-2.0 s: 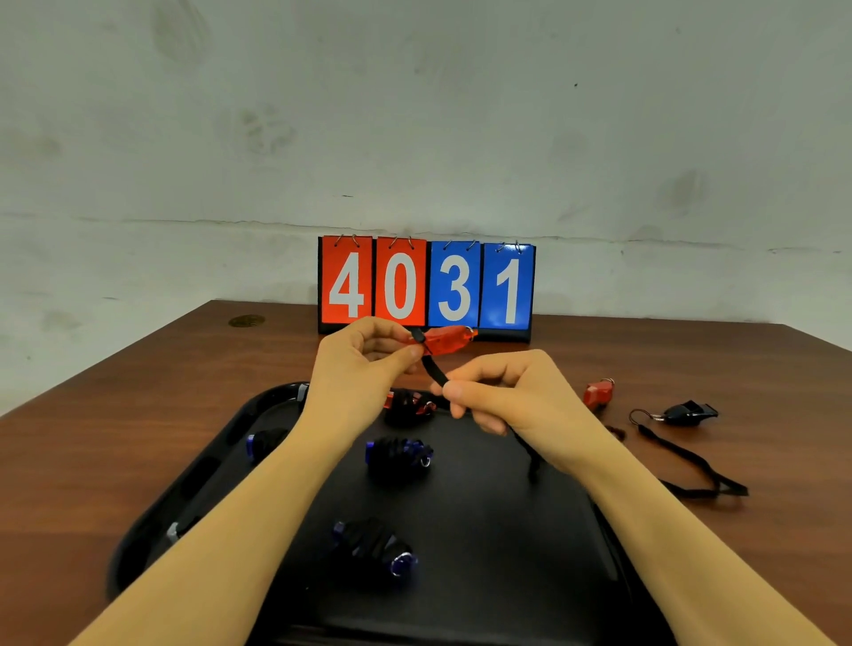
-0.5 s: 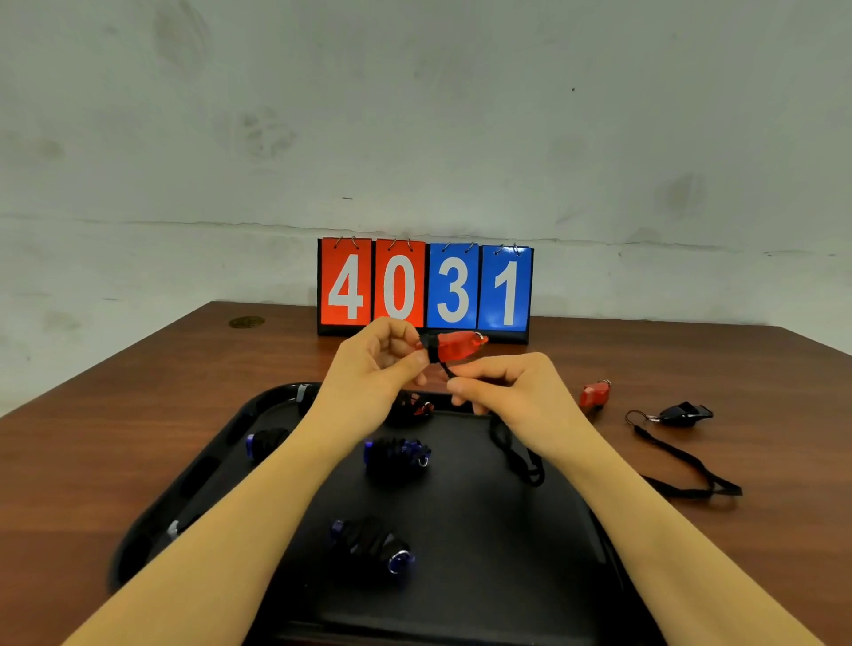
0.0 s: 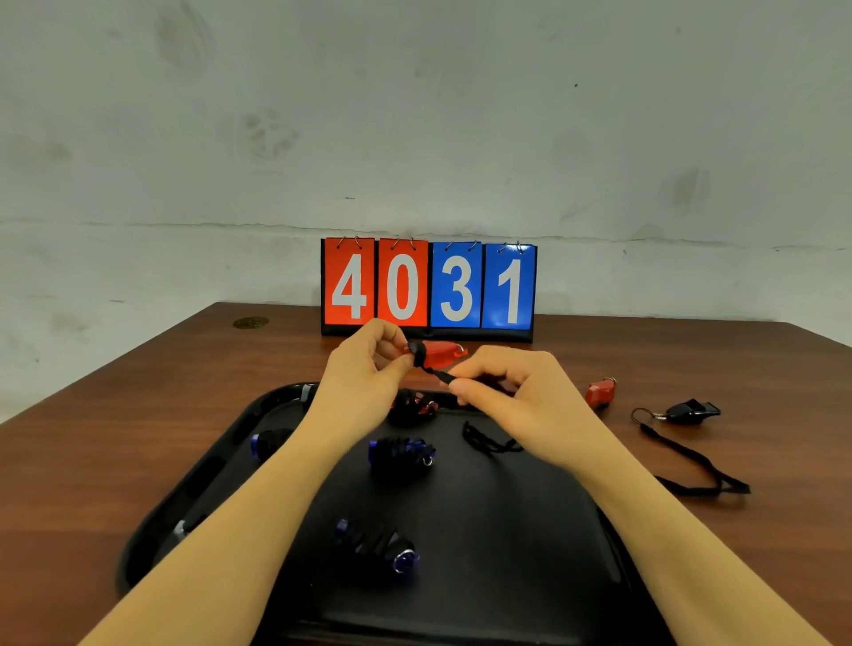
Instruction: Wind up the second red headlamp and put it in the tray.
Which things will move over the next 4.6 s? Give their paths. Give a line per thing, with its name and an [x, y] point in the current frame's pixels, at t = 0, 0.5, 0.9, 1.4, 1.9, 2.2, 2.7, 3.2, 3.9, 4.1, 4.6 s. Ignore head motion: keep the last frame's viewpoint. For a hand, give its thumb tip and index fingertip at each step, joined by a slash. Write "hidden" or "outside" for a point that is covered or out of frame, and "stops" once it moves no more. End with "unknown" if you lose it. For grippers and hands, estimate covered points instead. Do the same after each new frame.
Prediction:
red whistle with black lanyard: [435, 354] [463, 382] [478, 394] [466, 353] [436, 346] [437, 365] [463, 380] [472, 380] [437, 346] [437, 352] [456, 369]
left hand: [410, 350]/[411, 339] [435, 373]/[445, 360] [450, 381]/[459, 372] [440, 358]/[443, 346] [409, 346]/[409, 336] [415, 358]/[419, 347] [436, 375]/[444, 363] [443, 376]/[452, 366] [414, 344]/[414, 336] [413, 351]/[415, 341] [433, 366]/[439, 356]
right hand: [451, 381]/[440, 385] [477, 353]/[463, 344] [479, 353]/[474, 348] [460, 374]/[449, 381] [456, 377]/[446, 392] [465, 366]/[454, 361] [481, 352]/[467, 344] [482, 352]/[476, 351] [451, 385]/[438, 396] [454, 383]/[441, 387] [477, 354]/[464, 345]

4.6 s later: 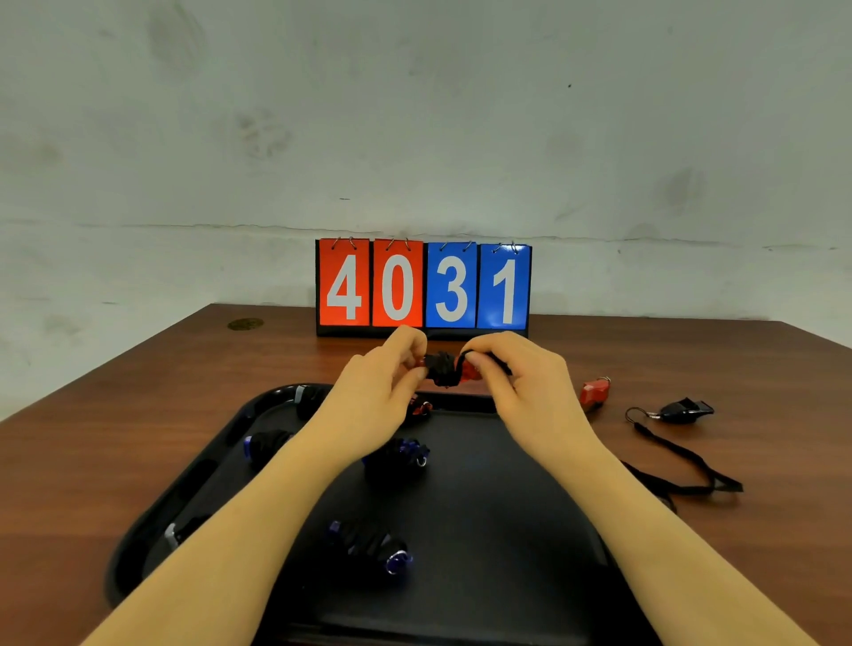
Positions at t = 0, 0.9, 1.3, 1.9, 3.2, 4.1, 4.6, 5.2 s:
red whistle with black lanyard: [450, 369] [457, 356] [448, 346] [448, 366] [436, 364] [427, 375] [427, 379] [436, 393]
left hand: [427, 367]/[432, 356] [431, 361]/[440, 348] [426, 357]/[428, 347] [444, 366]/[457, 338] [450, 371]/[456, 343] [442, 375]/[450, 370] [446, 368]/[449, 371] [458, 389]/[466, 384]
right hand: [470, 354]/[458, 345] [481, 350]/[478, 344] [469, 354]/[465, 345] [462, 364]/[459, 355] [462, 370]/[458, 350] [445, 384]/[441, 369] [451, 381]/[443, 371] [452, 406]/[456, 399]

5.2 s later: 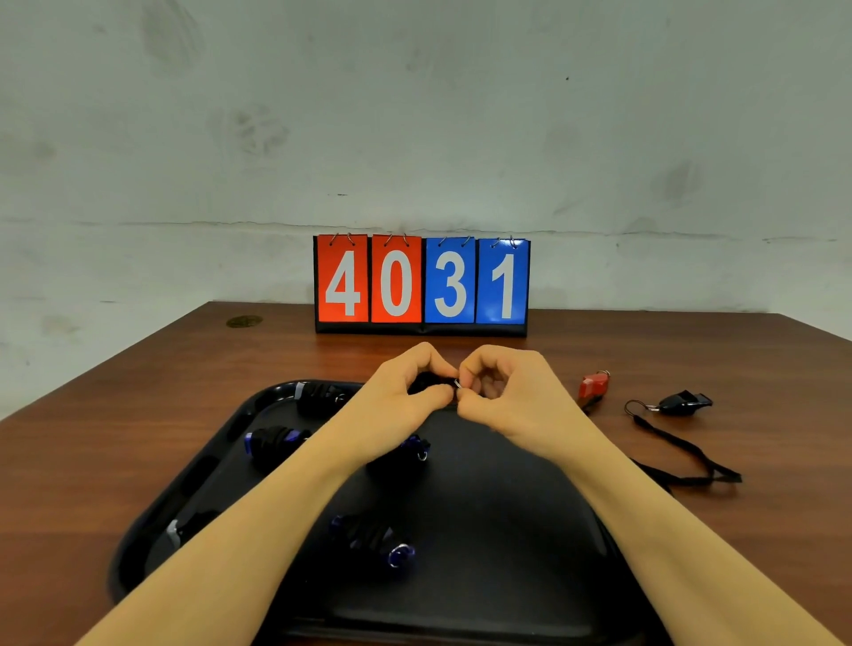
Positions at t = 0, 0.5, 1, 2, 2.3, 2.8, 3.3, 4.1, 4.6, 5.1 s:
red whistle with black lanyard: [435, 388] [434, 371] [438, 385] [438, 366] [437, 366] [439, 372] [469, 388] [509, 405] stops
left hand: [457, 383]/[466, 378] [451, 376]/[462, 356] [455, 388]/[464, 367] [451, 375]/[440, 345] [453, 375]/[437, 345] [456, 379]/[442, 352] [476, 397]/[482, 361] [512, 412]/[504, 379] [544, 381]/[544, 369] [588, 399]/[569, 397]
right hand: [452, 400]/[455, 392] [451, 369]/[449, 368] [456, 392]/[454, 385] [462, 364]/[456, 345] [461, 363]/[450, 350] [463, 366]/[463, 363] [491, 383]/[493, 382] [524, 399]/[521, 394] [598, 376]/[574, 381] [590, 397]/[574, 392]

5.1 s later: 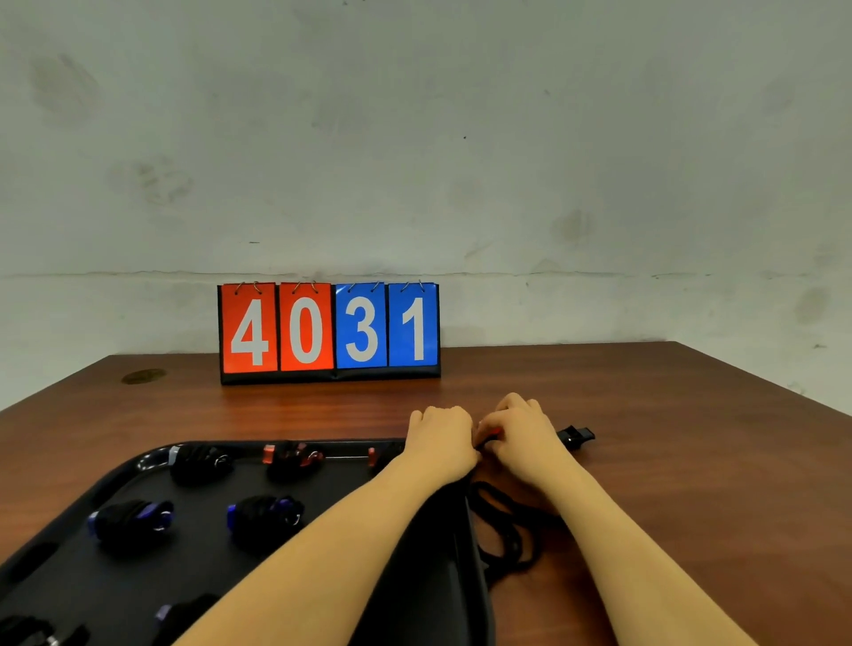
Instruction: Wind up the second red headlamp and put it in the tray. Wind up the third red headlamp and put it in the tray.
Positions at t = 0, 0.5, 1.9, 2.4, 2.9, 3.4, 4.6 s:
red whistle with black lanyard: [491, 434] [474, 446] [325, 399] [328, 365] [333, 352] [303, 396] [348, 397]
left hand: [480, 440]/[466, 439] [454, 405]/[455, 402] [330, 395]/[350, 367] [307, 369]/[319, 350] [314, 373]/[317, 354] [312, 397]/[317, 381] [324, 405]/[323, 386]
right hand: [485, 437]/[470, 434] [466, 406]/[451, 400] [418, 368]/[416, 373] [406, 345]/[403, 337] [356, 377]/[360, 379] [307, 411]/[299, 406] [344, 384]/[340, 385]

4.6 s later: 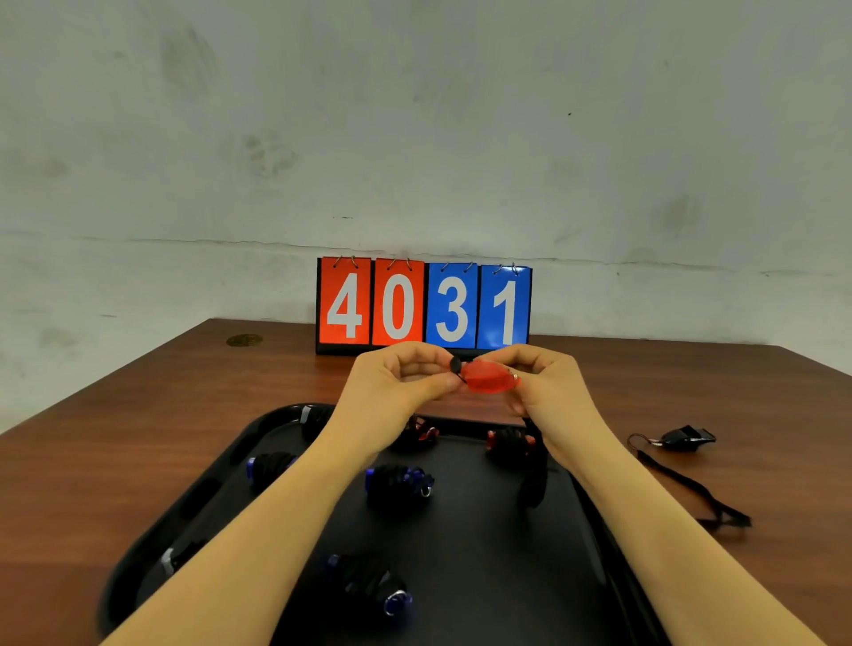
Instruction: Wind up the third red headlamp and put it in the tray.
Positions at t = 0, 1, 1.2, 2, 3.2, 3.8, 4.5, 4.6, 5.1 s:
red whistle with black lanyard: [483, 376] [451, 368] [470, 381] [466, 348] [450, 380] [474, 403] [454, 352] [451, 355] [440, 372]
left hand: [458, 382]/[459, 363] [431, 367]/[432, 356] [442, 380]/[448, 368] [440, 360]/[444, 341] [432, 372]/[437, 361] [451, 393]/[458, 382] [431, 355]/[431, 348] [426, 355]/[427, 350] [421, 364]/[424, 357]
right hand: [474, 362]/[471, 363] [465, 354]/[457, 355] [482, 344]/[472, 350] [476, 360]/[463, 369] [462, 373]/[458, 372] [477, 364]/[471, 361] [453, 384]/[446, 385] [448, 391]/[440, 393] [454, 384]/[441, 383]

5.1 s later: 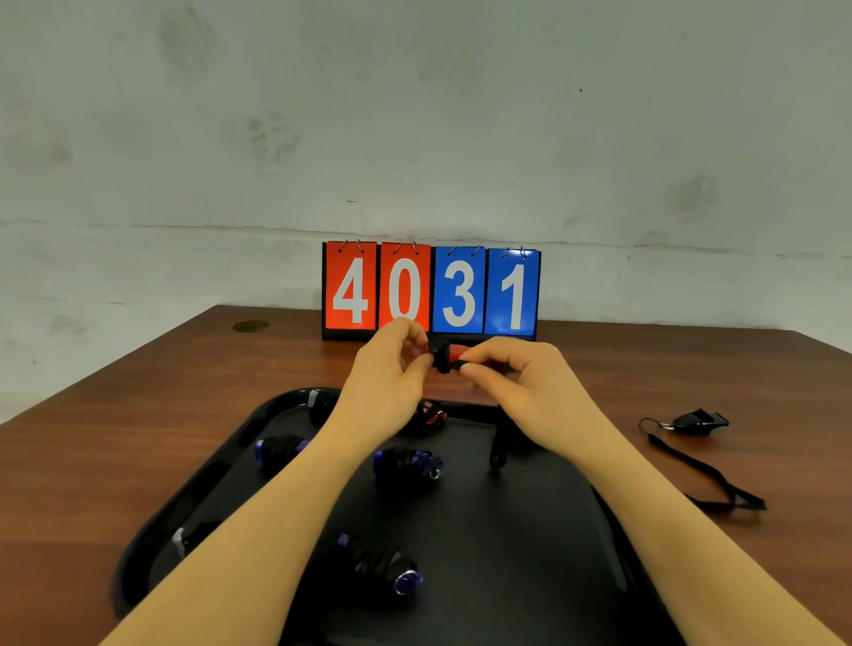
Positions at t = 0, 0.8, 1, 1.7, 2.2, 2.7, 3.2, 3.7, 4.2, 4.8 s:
red whistle with black lanyard: [449, 354] [479, 374] [483, 368] [453, 331] [448, 351] [466, 368] [479, 362] [458, 333] [464, 356] [462, 359]
left hand: [429, 347]/[432, 339] [453, 366]/[458, 355] [458, 365]/[462, 353] [428, 333]/[431, 327] [425, 345]/[427, 334] [444, 360]/[451, 349] [451, 361]/[457, 347] [435, 341]/[442, 326] [458, 346]/[458, 329] [463, 359]/[471, 338]
right hand: [463, 366]/[449, 365] [489, 343]/[486, 335] [491, 343]/[489, 335] [460, 367]/[449, 362] [473, 355]/[463, 350] [481, 353]/[470, 343] [491, 340]/[485, 337] [478, 348]/[476, 328] [475, 356]/[472, 342] [470, 355]/[478, 349]

